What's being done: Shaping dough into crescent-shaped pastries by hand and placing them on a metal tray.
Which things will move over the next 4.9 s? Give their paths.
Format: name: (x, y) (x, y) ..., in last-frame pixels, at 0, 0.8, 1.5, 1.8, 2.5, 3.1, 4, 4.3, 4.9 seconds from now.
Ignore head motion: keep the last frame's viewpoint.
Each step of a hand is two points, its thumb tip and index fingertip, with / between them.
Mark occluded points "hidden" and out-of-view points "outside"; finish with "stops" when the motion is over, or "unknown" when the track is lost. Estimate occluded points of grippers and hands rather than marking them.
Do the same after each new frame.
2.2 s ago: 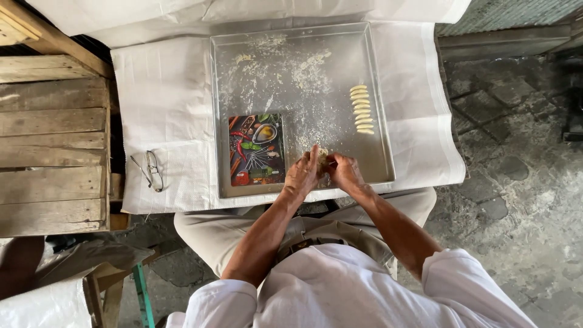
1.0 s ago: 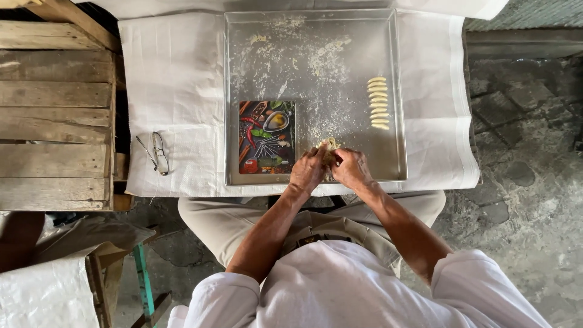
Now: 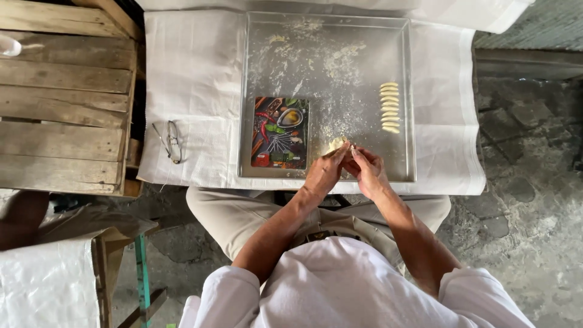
small dough piece: (351, 149) (311, 140) (279, 132) (280, 132) (280, 132) (280, 132) (280, 132) (280, 131) (278, 127)
left hand: (343, 160)/(349, 144) (320, 162)/(319, 162) (280, 129)/(275, 121) (244, 128)/(241, 117) (254, 128)/(252, 119) (274, 127)/(269, 118) (280, 133)/(279, 132) stops
right hand: (350, 151)/(348, 148) (328, 169)/(326, 176) (339, 161)/(337, 151) (346, 167)/(346, 157) (353, 164)/(347, 161) (354, 164)/(348, 160) (355, 160)/(352, 157) (363, 157)/(360, 154) (341, 167)/(344, 173)

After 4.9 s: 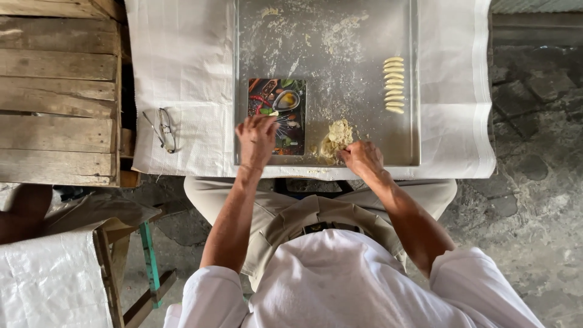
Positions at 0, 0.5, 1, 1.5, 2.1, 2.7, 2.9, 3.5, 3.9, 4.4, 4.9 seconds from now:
small dough piece: (273, 114) (273, 116) (273, 116) (273, 116) (273, 116) (273, 116) (273, 116) (297, 118) (314, 119) (334, 131) (333, 128)
tiny dough bit: hidden hidden hidden (353, 146) (313, 132) (280, 121) (280, 121) hidden hidden hidden hidden
left hand: (278, 122)/(276, 119) (286, 125)/(286, 123) (283, 132)/(285, 130) (350, 147)/(353, 141) (314, 138)/(315, 140) (264, 119)/(266, 116) (270, 120)/(268, 113) (279, 118)/(275, 117) (311, 119)/(315, 120) (327, 135)/(333, 130) (329, 129)/(336, 133)
right hand: (341, 153)/(345, 159) (336, 160)/(347, 162) (349, 155)/(351, 155) (353, 147)/(352, 143) (351, 151)/(352, 147) (354, 155)/(350, 150) (355, 151)/(355, 149) (357, 152)/(356, 150) (333, 131)/(330, 125) (332, 128)/(329, 128) (328, 128)/(331, 130)

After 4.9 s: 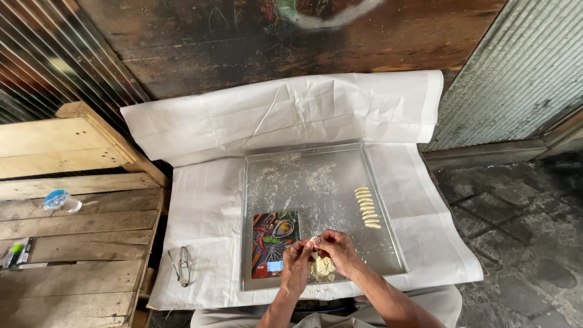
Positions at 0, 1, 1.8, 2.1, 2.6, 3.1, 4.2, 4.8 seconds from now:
left hand: (313, 243)/(319, 245) (318, 234)/(320, 240) (307, 239)/(313, 247) (311, 240)/(313, 247) (308, 242)/(313, 244) (312, 244)/(315, 249) (314, 243)/(314, 233) (320, 239)/(317, 235)
right hand: (315, 243)/(317, 245) (322, 232)/(321, 240) (311, 250)/(308, 245) (312, 245)/(310, 246) (315, 241)/(313, 237) (316, 242)/(307, 240) (313, 241)/(312, 233) (319, 237)/(314, 241)

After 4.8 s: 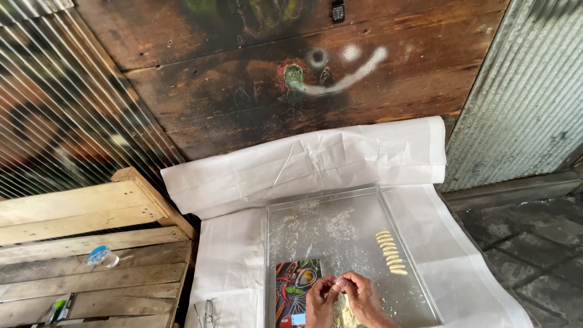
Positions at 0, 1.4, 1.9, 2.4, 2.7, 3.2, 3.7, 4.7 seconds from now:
small dough piece: (336, 287) (344, 274) (352, 273) (329, 294) (330, 293) (334, 286) (326, 287) (331, 279)
right hand: (340, 281)/(336, 286) (347, 276)/(340, 270) (351, 278)/(350, 268) (333, 297)/(333, 291) (331, 298)/(327, 286) (338, 282)/(334, 286) (325, 289)/(319, 279) (335, 278)/(332, 280)

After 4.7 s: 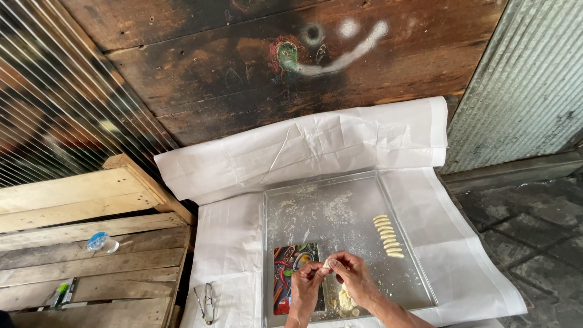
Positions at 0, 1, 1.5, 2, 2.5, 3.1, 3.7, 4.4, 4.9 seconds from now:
small dough piece: (327, 265) (323, 269) (329, 268) (327, 265) (329, 266) (326, 273) (329, 273) (324, 281) (322, 275)
left hand: (328, 268)/(331, 268) (320, 272)/(326, 264) (329, 275)/(332, 269) (326, 270)/(329, 268) (330, 271)/(330, 260) (329, 274)/(328, 274) (325, 273)/(332, 276) (320, 278)/(320, 284) (321, 279)/(324, 270)
right hand: (331, 264)/(328, 266) (324, 275)/(322, 275) (328, 269)/(326, 271) (328, 267)/(326, 263) (329, 270)/(326, 274) (328, 272)/(324, 269) (329, 274)/(330, 270) (327, 285)/(317, 269) (323, 275)/(321, 277)

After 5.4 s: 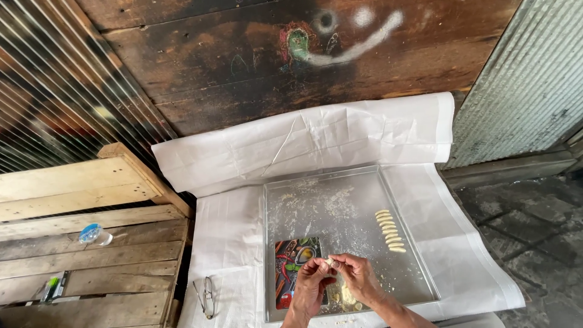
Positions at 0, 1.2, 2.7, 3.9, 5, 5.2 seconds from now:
small dough piece: (330, 261) (333, 275) (329, 257) (337, 266) (335, 262) (341, 260)
left hand: (326, 263)/(328, 264) (329, 268)/(328, 269) (328, 259)/(333, 255) (326, 257)/(332, 270) (336, 264)/(341, 258) (337, 263)/(343, 256)
right hand: (334, 265)/(328, 257) (334, 280)/(325, 264) (332, 264)/(328, 263) (341, 270)/(335, 262) (338, 265)/(333, 272) (340, 264)/(338, 270)

